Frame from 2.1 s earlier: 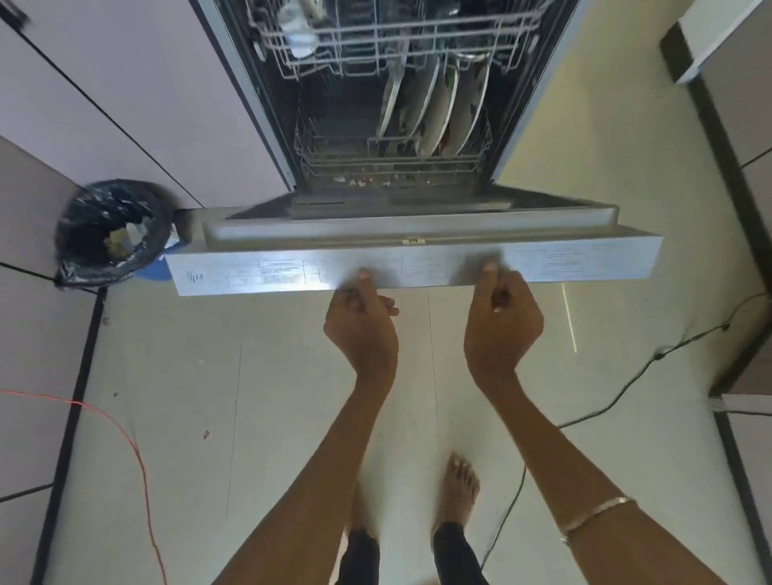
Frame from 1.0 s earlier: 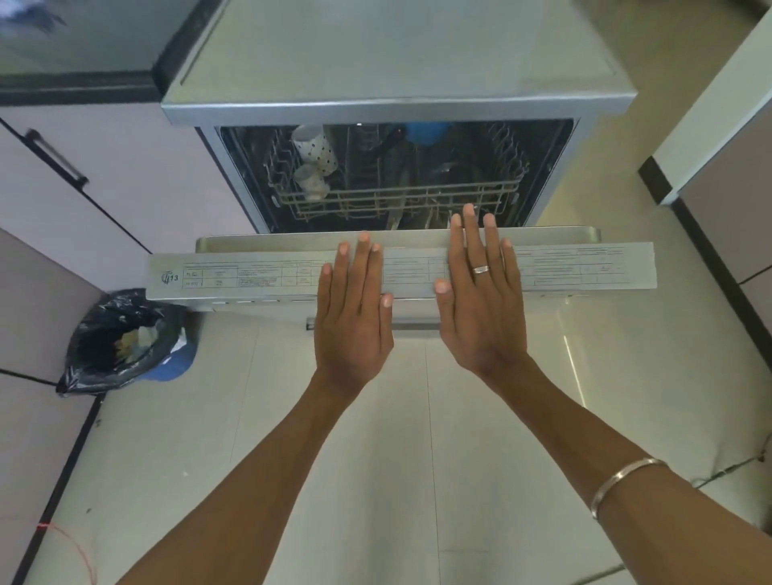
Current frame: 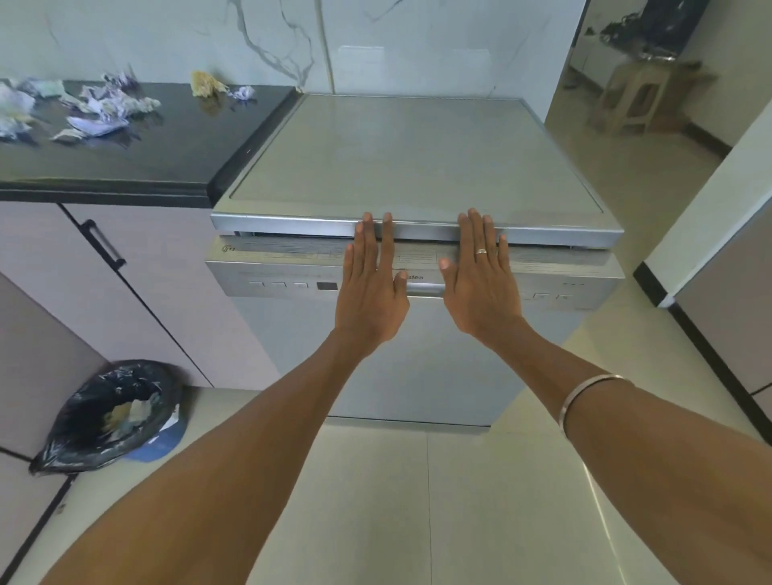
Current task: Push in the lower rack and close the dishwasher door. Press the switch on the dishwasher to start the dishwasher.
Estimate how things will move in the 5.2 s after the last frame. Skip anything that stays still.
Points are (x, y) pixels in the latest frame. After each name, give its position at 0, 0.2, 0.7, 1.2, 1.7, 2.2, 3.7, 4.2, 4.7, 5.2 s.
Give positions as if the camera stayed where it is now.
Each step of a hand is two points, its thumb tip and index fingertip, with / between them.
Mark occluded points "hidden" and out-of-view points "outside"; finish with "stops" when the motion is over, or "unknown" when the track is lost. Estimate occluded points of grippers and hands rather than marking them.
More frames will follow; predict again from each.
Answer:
silver dishwasher door: (413, 326) (410, 328) (410, 325) (412, 324) (411, 324) (399, 333) stops
left hand: (399, 270)/(383, 219) (370, 258)/(353, 215) (375, 250)/(360, 216) (374, 245)/(362, 200) (382, 250)/(365, 217) (377, 219)/(364, 208) (364, 207)/(362, 206) (334, 173)/(330, 179) (189, 107)/(197, 123) (104, 98)/(107, 118)
right hand: (447, 256)/(470, 218) (445, 254)/(469, 219) (442, 254)/(465, 223) (439, 245)/(462, 219) (442, 244)/(461, 222) (445, 241)/(461, 207) (460, 226)/(464, 214) (430, 160)/(436, 176) (296, 123)/(317, 132) (209, 118)/(206, 125)

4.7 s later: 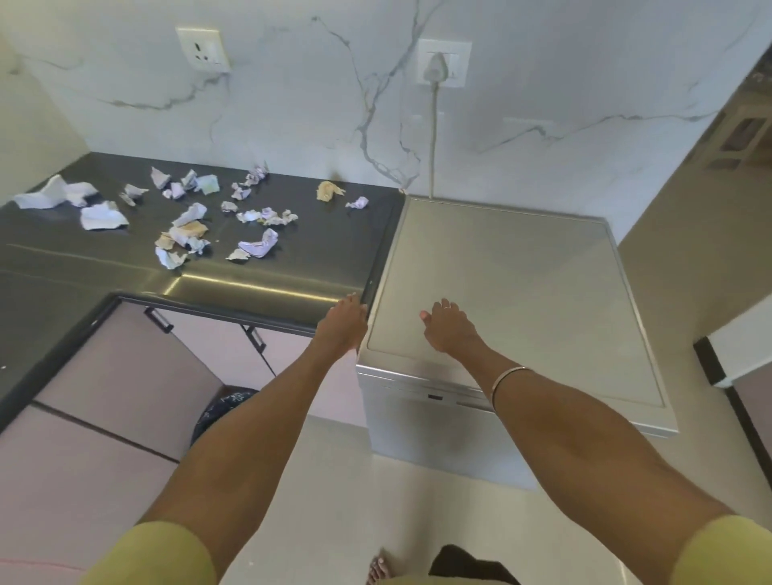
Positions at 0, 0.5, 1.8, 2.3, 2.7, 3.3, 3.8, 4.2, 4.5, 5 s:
left hand: (358, 309)/(356, 306) (290, 275)/(285, 278) (413, 111)/(413, 78) (440, 117)/(448, 69) (447, 119)/(450, 70) (444, 94)/(438, 70) (433, 123)/(424, 103) (426, 171)/(414, 146) (423, 219)/(411, 194) (423, 295)/(407, 267)
right hand: (428, 315)/(438, 309) (354, 278)/(347, 274) (446, 117)/(452, 105) (481, 103)/(489, 63) (494, 104)/(504, 70) (482, 115)/(499, 95) (475, 131)/(493, 111) (472, 180)/(493, 160) (476, 224)/(497, 202) (495, 295)/(510, 277)

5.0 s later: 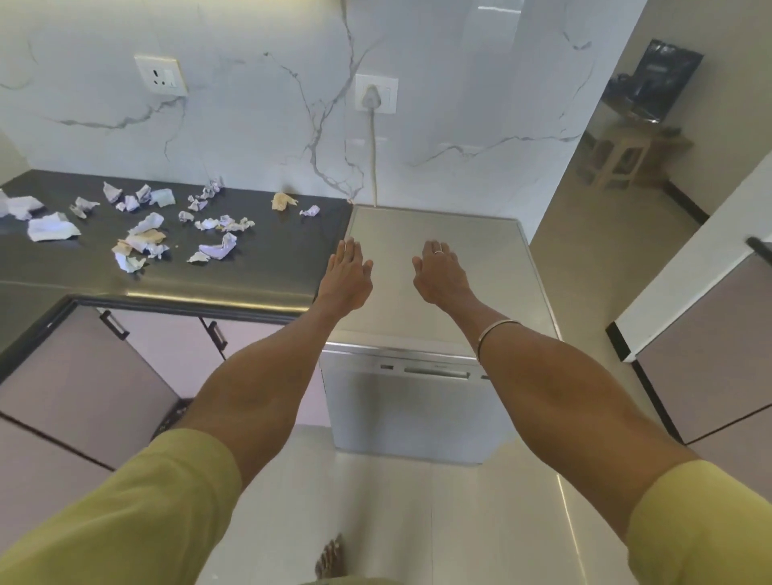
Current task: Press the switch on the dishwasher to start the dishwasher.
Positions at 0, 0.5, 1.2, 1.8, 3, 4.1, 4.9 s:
left hand: (366, 263)/(353, 244) (335, 339)/(335, 307) (333, 363)/(337, 325) (339, 358)/(344, 324) (351, 341)/(345, 323) (326, 331)/(326, 322) (217, 321)/(218, 311)
right hand: (422, 260)/(433, 248) (413, 317)/(423, 304) (408, 357)/(415, 344) (399, 337)/(418, 325) (413, 342)/(426, 330) (399, 329)/(413, 319) (291, 312)/(312, 314)

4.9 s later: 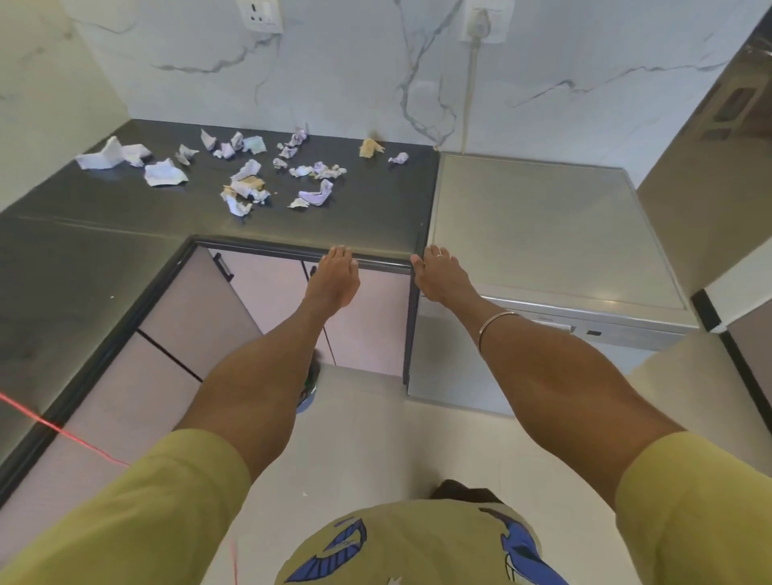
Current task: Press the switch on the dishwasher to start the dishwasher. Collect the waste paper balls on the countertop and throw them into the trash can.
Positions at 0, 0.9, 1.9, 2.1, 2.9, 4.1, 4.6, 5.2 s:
long lavender crumpled paper: (317, 194) (317, 194) (319, 193) (320, 193) (321, 164) (357, 174) stops
small lilac paper ball: (399, 158) (399, 158) (399, 158) (399, 158) (399, 158) (393, 172) (361, 159) (353, 167)
left hand: (349, 262)/(344, 254) (289, 202)/(282, 198) (300, 207)/(292, 195) (302, 204)/(292, 193) (313, 141)/(327, 155) (352, 148)/(365, 160) (351, 148)/(363, 155) (352, 151)/(356, 158)
right hand: (417, 257)/(429, 261) (339, 199)/(341, 192) (322, 202)/(316, 192) (325, 200)/(317, 188) (322, 161)/(317, 153) (394, 162)/(392, 162) (359, 147)/(360, 142) (353, 137)/(350, 133)

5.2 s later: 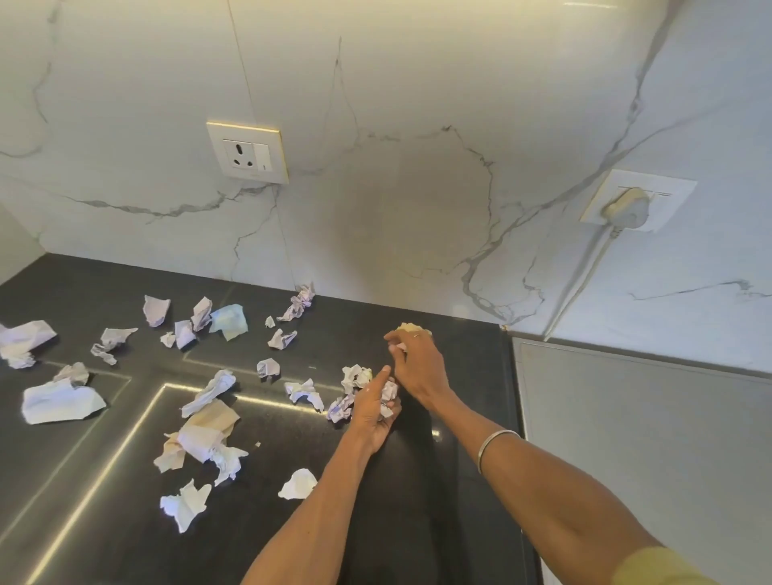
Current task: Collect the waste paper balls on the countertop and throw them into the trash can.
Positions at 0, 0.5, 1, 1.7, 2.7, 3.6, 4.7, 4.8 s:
long lavender crumpled paper: (387, 403) (388, 402) (368, 383) hidden hidden hidden hidden hidden
yellow paper ball: (410, 330) (411, 355) (362, 349) (285, 411) (315, 433) (312, 429) (292, 429) (281, 429)
purple-white paper ball: (340, 409) (340, 409) (340, 409) (340, 409) (320, 456) (306, 455) (288, 461) (279, 463)
off-white paper ball: (356, 379) (356, 379) (356, 379) (336, 376) (340, 382) (335, 391) (276, 421) (265, 423)
left hand: (393, 371)/(397, 379) (394, 368)/(398, 379) (350, 347)/(369, 349) (279, 392)/(275, 409) (281, 403)/(317, 400) (311, 414)/(310, 409) (285, 417)/(291, 424) (274, 413)/(279, 424)
right hand: (394, 348)/(388, 337) (414, 360)/(412, 348) (363, 356)/(359, 349) (325, 387)/(319, 376) (293, 422)/(294, 416) (341, 391)/(335, 384) (318, 399)/(296, 382) (334, 394)/(311, 371)

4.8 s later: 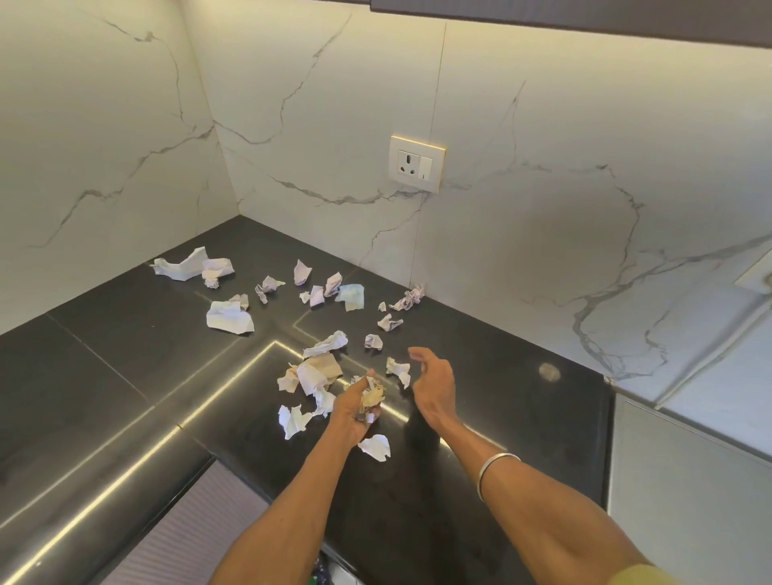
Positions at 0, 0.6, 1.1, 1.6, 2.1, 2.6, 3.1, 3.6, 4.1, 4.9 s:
yellow paper ball: (372, 396) (374, 398) (364, 415) (344, 420) (334, 442) (305, 442) (238, 447) (257, 442) (258, 448) (262, 519)
bluish-white twisted paper: (398, 370) (396, 386) (362, 401) (351, 409) (339, 426) hidden hidden hidden hidden hidden
small flat white paper scrap: (376, 447) (376, 447) (376, 447) (376, 447) (370, 433) (315, 424) (244, 431) hidden hidden hidden
jagged white crumpled paper: (294, 420) (294, 420) (294, 420) (294, 420) (294, 420) (294, 420) (294, 420) (286, 427) (290, 437) (274, 489)
left hand: (375, 375)/(376, 386) (343, 361)/(373, 386) (375, 382)/(379, 388) (366, 395)/(349, 399) (348, 397)/(341, 413) (323, 408)/(324, 410) (259, 415)/(247, 418) (274, 414)/(261, 414) (276, 424)/(264, 420) (279, 485)/(269, 479)
right hand: (426, 379)/(412, 353) (402, 384)/(396, 381) (364, 401)/(367, 398) (375, 418)/(370, 405) (369, 436)/(362, 434) (318, 424)/(318, 415) (277, 442)/(281, 415) (292, 437)/(292, 408) (287, 442)/(298, 443) (271, 488)/(261, 487)

